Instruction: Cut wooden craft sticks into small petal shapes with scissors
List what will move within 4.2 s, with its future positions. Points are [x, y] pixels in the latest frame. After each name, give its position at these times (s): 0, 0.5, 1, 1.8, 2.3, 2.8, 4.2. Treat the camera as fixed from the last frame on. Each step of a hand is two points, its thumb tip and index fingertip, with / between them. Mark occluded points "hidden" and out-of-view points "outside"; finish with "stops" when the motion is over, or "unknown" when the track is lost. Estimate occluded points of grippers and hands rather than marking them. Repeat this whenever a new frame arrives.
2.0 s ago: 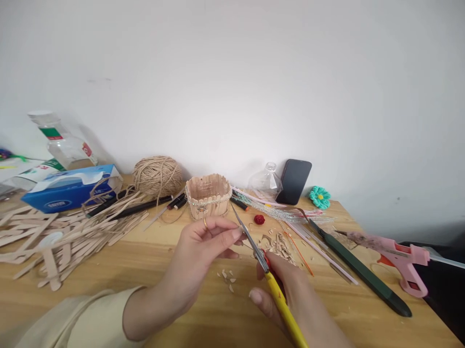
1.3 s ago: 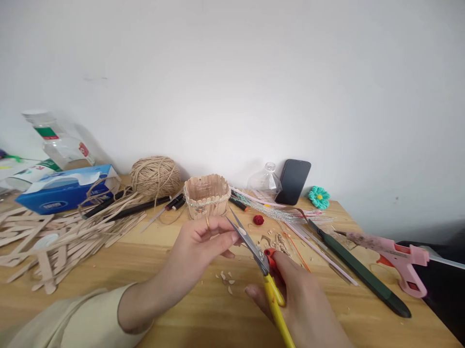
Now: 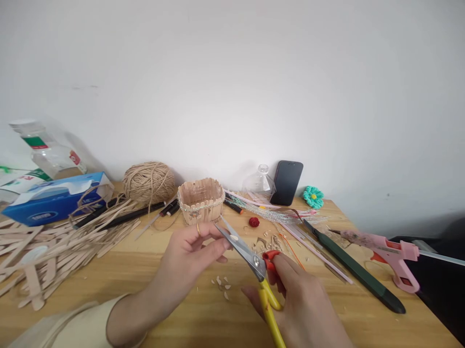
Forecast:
scissors with yellow and red handles: [262, 277] [261, 274] [259, 275] [273, 306] [268, 306] hidden [281, 258]
small wooden petal piece: [232, 239] [231, 239] [226, 244] [209, 261] [195, 284] stops
left hand: [231, 242]/[232, 243] [232, 244]/[234, 242] [227, 250]/[229, 250] [206, 261]/[206, 270] [202, 259]/[204, 266] [228, 236]/[231, 238] [205, 238]/[206, 243]
right hand: [247, 281]/[273, 290] [251, 279]/[275, 289] [252, 281]/[272, 294] [261, 322]/[291, 342] [259, 318]/[294, 333] unknown

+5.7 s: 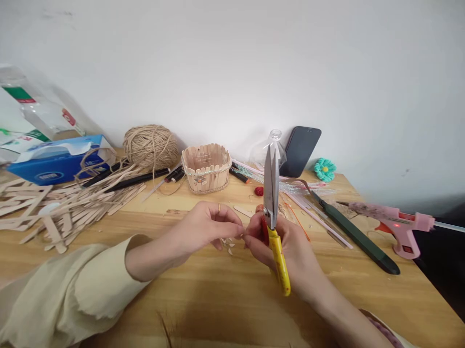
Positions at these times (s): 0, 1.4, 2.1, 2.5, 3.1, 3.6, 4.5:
scissors with yellow and red handles: [272, 227] [276, 227] [259, 231] stops
small wooden petal piece: [243, 235] [246, 235] [232, 185] stops
left hand: [245, 230]/[244, 233] [245, 231]/[245, 232] [232, 184]/[230, 186] [232, 184]/[229, 188] [230, 186]/[229, 188] [232, 187]/[231, 188] [231, 189]/[231, 192]
right hand: [242, 241]/[255, 238] [245, 241]/[256, 238] [241, 247]/[251, 250] [232, 241]/[258, 249] [232, 243]/[259, 249] [233, 238]/[260, 248] [235, 239]/[256, 250]

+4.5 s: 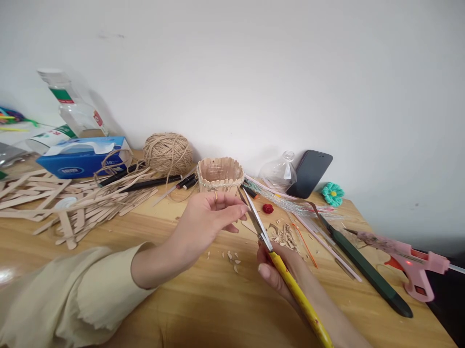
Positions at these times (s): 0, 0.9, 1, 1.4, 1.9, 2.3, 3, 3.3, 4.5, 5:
scissors with yellow and red handles: [272, 251] [272, 253] [271, 253] [273, 252] [272, 253] [271, 253] [282, 246] [282, 242] [281, 236] [282, 235]
small wooden petal piece: [248, 208] [247, 209] [247, 209] [248, 209] [247, 211] [248, 211] [250, 209] [242, 229] hidden hidden
left hand: [249, 208]/[248, 211] [251, 210]/[248, 213] [251, 209]/[248, 213] [252, 209]/[248, 212] [250, 211]/[247, 215] [251, 211]/[246, 214] [252, 211]/[250, 215] [242, 230]/[242, 233] [214, 239]/[219, 243] [219, 253]/[218, 259]
right hand: [250, 260]/[266, 273] [246, 258]/[271, 274] [246, 259]/[272, 275] [247, 257]/[274, 274] [245, 261]/[276, 276] [246, 258]/[270, 272] [262, 251]/[278, 275] [264, 250]/[287, 265] [278, 241]/[284, 245] [279, 240]/[286, 247]

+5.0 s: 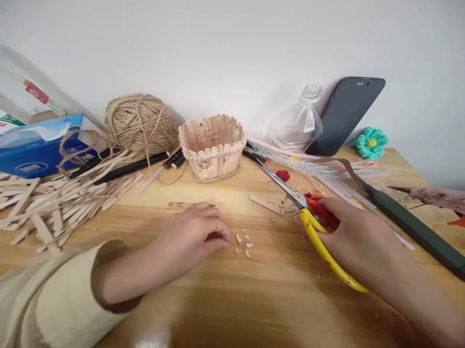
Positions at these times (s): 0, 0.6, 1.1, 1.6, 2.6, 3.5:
scissors with yellow and red handles: [305, 208] [319, 203] [348, 194] [426, 182] [402, 188] outside
partly cut wooden craft stick: [265, 204] [265, 204] [273, 198] [355, 186] hidden [360, 293]
left hand: [226, 238]/[226, 244] [254, 201]/[260, 203] [273, 191]/[270, 193] [273, 192]/[271, 193] [319, 226]/[316, 229] [397, 290]/[406, 293]
right hand: [302, 215]/[312, 221] [312, 209]/[320, 214] [330, 202]/[350, 216] [367, 193]/[380, 206] [353, 199]/[364, 206] [428, 195]/[430, 207]

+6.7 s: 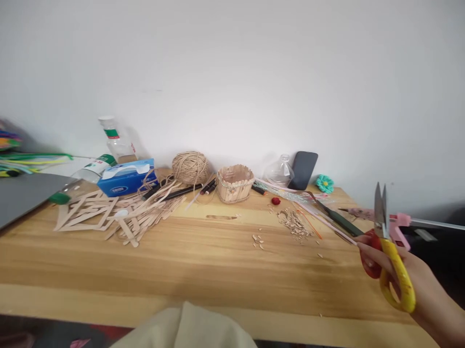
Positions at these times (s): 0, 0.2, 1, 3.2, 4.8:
scissors with yellow and red handles: [385, 240] [378, 240] [404, 217] hidden [454, 238]
partly cut wooden craft stick: hidden hidden [296, 250] hidden [220, 208]
right hand: [354, 240]/[360, 248] [349, 243]/[353, 245] [364, 214]/[353, 217] unknown

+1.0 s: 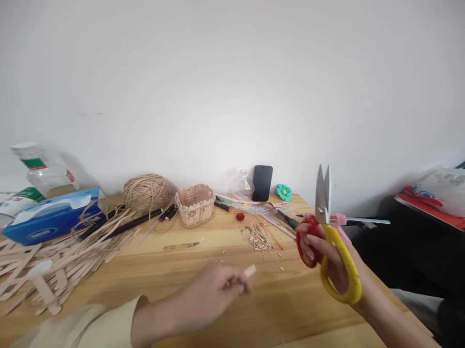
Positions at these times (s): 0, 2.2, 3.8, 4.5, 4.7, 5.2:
scissors with yellow and red handles: [325, 225] hidden [353, 243] [253, 203] [222, 205] [220, 220]
partly cut wooden craft stick: [248, 273] hidden [170, 238] [191, 199] [190, 193] [183, 195]
left hand: [251, 292]/[255, 293] [305, 226]/[325, 180] [177, 244]/[182, 239] [195, 203]/[195, 201] [193, 196]/[193, 194] [186, 199]/[187, 199]

